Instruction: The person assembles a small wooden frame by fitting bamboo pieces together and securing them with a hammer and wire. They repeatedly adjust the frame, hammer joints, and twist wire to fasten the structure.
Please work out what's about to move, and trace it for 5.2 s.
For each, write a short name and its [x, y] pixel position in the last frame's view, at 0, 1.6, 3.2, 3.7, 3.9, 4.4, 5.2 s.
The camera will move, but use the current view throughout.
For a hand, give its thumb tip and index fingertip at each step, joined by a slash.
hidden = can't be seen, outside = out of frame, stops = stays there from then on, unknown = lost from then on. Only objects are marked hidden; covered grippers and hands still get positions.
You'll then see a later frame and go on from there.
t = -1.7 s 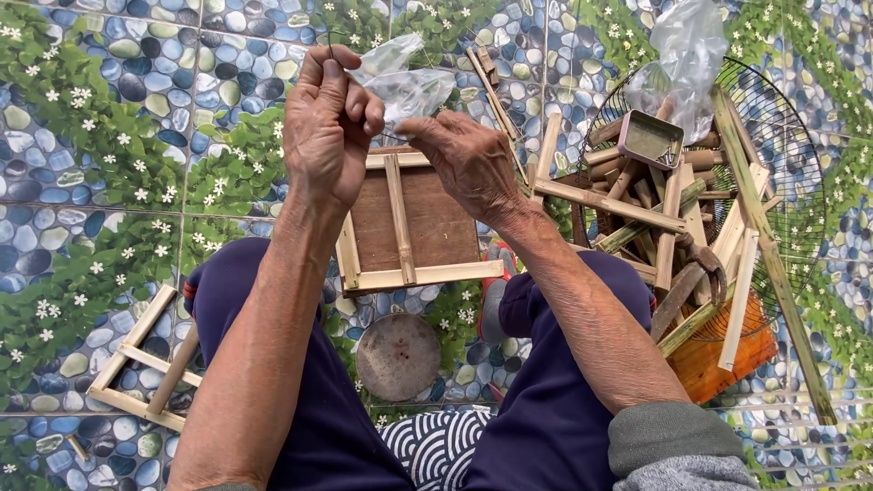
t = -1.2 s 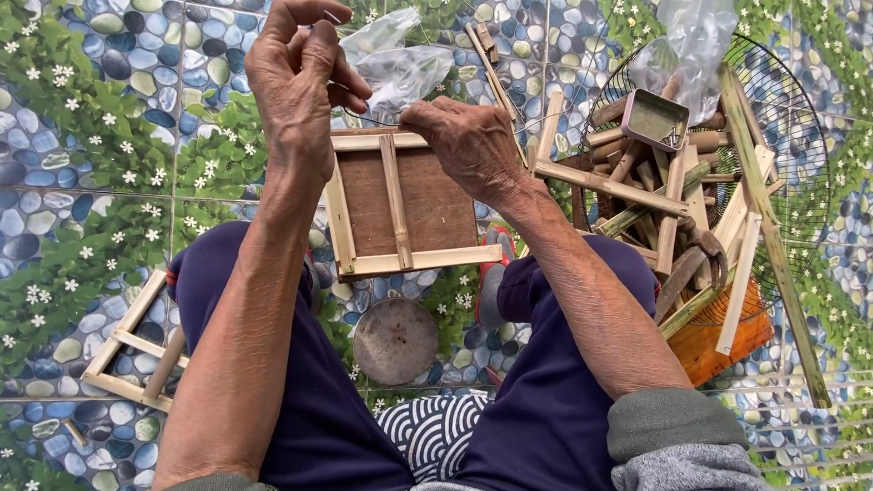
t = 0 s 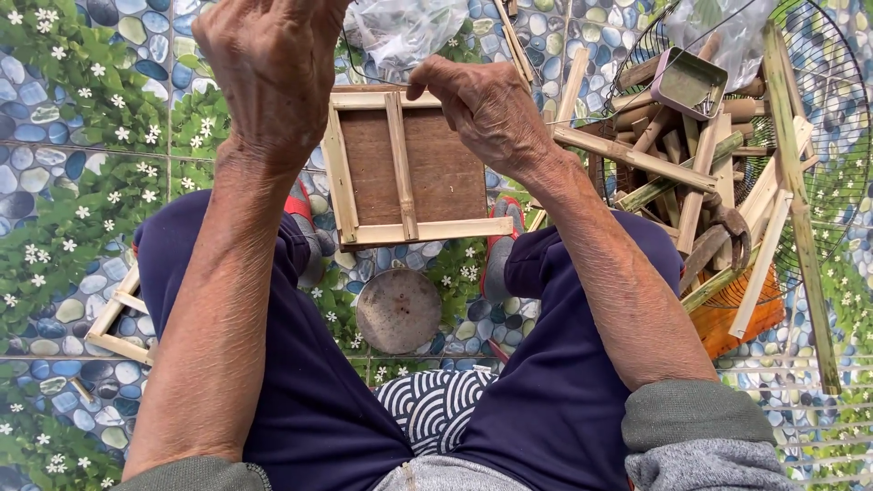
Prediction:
bamboo frame with crossbar: [402, 166] [402, 166] [448, 163] [481, 97] [447, 111] [415, 112] [367, 133]
thin metal wire: [378, 80] [361, 73] hidden hidden hidden hidden outside
left hand: outside outside [381, 211]/[413, 204] [450, 82]/[453, 71] [433, 65]/[446, 34] [439, 78]/[438, 60] [471, 69]/[442, 57]
right hand: [424, 90]/[414, 95] [424, 112]/[402, 102] unknown

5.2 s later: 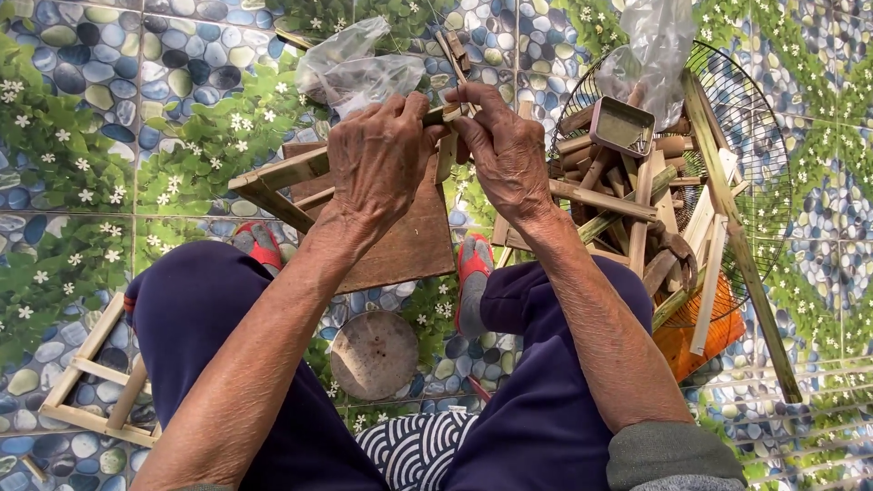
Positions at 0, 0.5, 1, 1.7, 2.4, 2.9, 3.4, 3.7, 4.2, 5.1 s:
bamboo frame with crossbar: [348, 184] [395, 207] [387, 233] [381, 210] [389, 213] stops
thin metal wire: [452, 57] [457, 69] [462, 79] hidden hidden hidden hidden [348, 151] [310, 113] [299, 104]
claw hammer: [663, 265] [663, 265] [663, 265] [663, 265] [663, 265] [663, 265] [646, 282] [635, 289] [720, 250] [382, 181]
left hand: [440, 125]/[414, 116] [402, 96]/[387, 122] [344, 145]/[348, 168] [309, 159]/[310, 178] [352, 130]/[338, 93] [378, 132]/[389, 130] unknown
right hand: [451, 123]/[449, 94] [469, 124]/[456, 102] [458, 110]/[453, 99] [462, 111]/[462, 146] [436, 118]/[435, 133] [447, 117]/[448, 106] [665, 253]/[679, 258] [637, 269]/[648, 281] [725, 222]/[723, 221] [373, 182]/[360, 141]

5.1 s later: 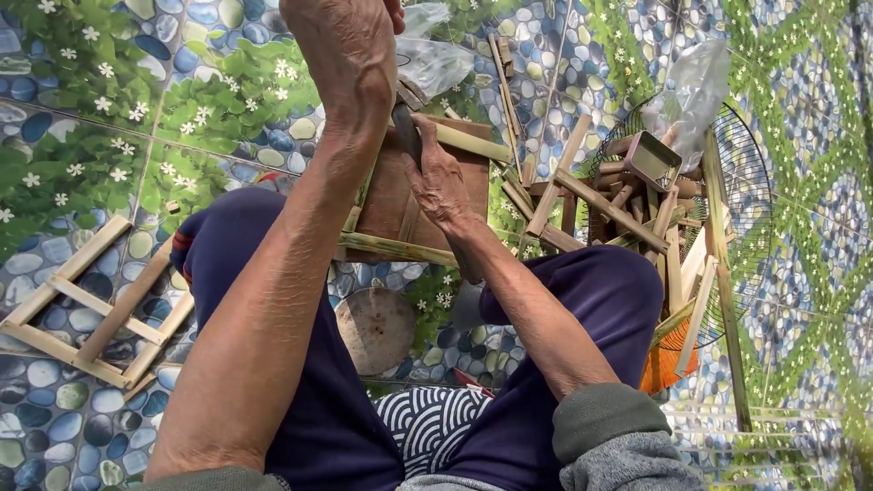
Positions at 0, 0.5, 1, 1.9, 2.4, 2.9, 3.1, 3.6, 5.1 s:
bamboo frame with crossbar: [413, 198] [413, 198] [413, 198] [423, 187] [420, 189] [421, 185] [426, 182] [425, 182] [433, 181]
thin metal wire: [402, 61] [344, 95] [310, 114] [329, 155] hidden hidden hidden hidden hidden
claw hammer: [426, 164] [423, 160] [419, 150] [410, 147] [410, 144] [407, 139] [413, 135] [407, 135] [436, 130]
left hand: outside outside/[378, 7] [333, 131]/[339, 126] [366, 176]/[344, 158] [365, 177]/[351, 164] [375, 180]/[348, 159] [376, 177]/[350, 157] [376, 175]/[350, 154] [383, 175]/[357, 155]
right hand: [410, 161]/[413, 116] [409, 158]/[409, 114] [402, 151]/[420, 115] [411, 158]/[407, 128] [411, 151]/[412, 129] [399, 144]/[409, 127] [402, 141]/[413, 124] [401, 138]/[412, 122] [418, 130]/[434, 121]

